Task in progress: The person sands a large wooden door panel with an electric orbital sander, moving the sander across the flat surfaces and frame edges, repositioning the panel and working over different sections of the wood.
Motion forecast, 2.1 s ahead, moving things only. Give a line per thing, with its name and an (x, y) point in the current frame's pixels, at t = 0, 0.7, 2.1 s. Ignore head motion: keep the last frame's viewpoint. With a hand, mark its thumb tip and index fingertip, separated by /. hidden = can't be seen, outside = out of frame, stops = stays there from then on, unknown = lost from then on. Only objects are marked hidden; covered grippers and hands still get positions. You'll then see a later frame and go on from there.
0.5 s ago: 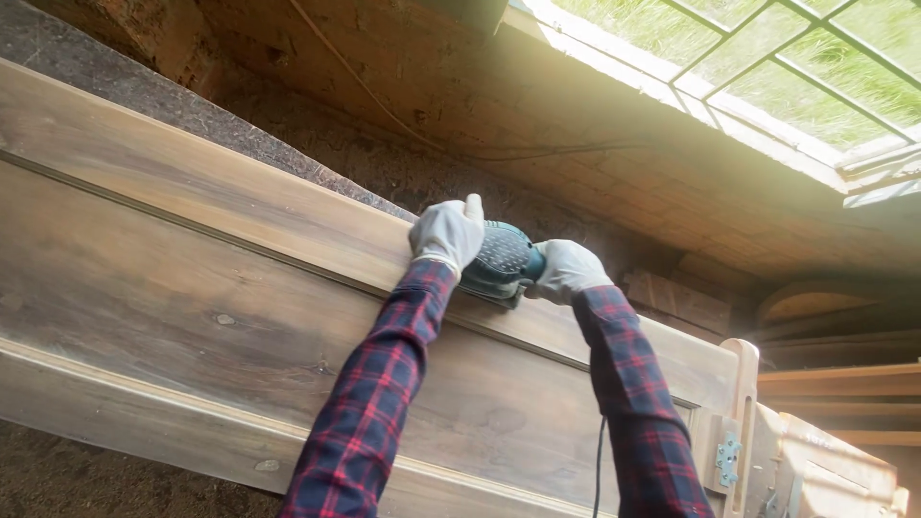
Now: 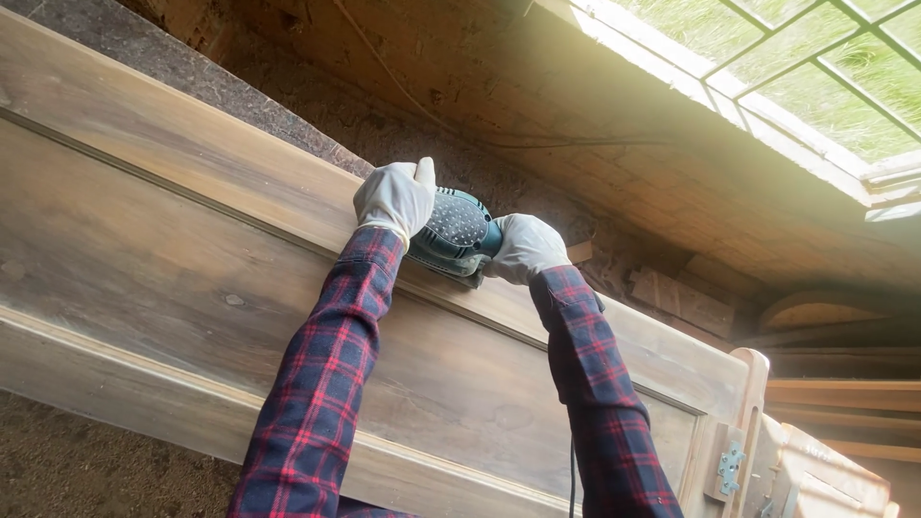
teal electric orbital sander: (455, 235) (581, 310) (665, 353)
left hand: (428, 159)/(423, 193) (564, 241)/(549, 265) (667, 298)/(639, 316)
right hand: (484, 275)/(486, 250) (599, 347)/(597, 325) (679, 388)/(678, 356)

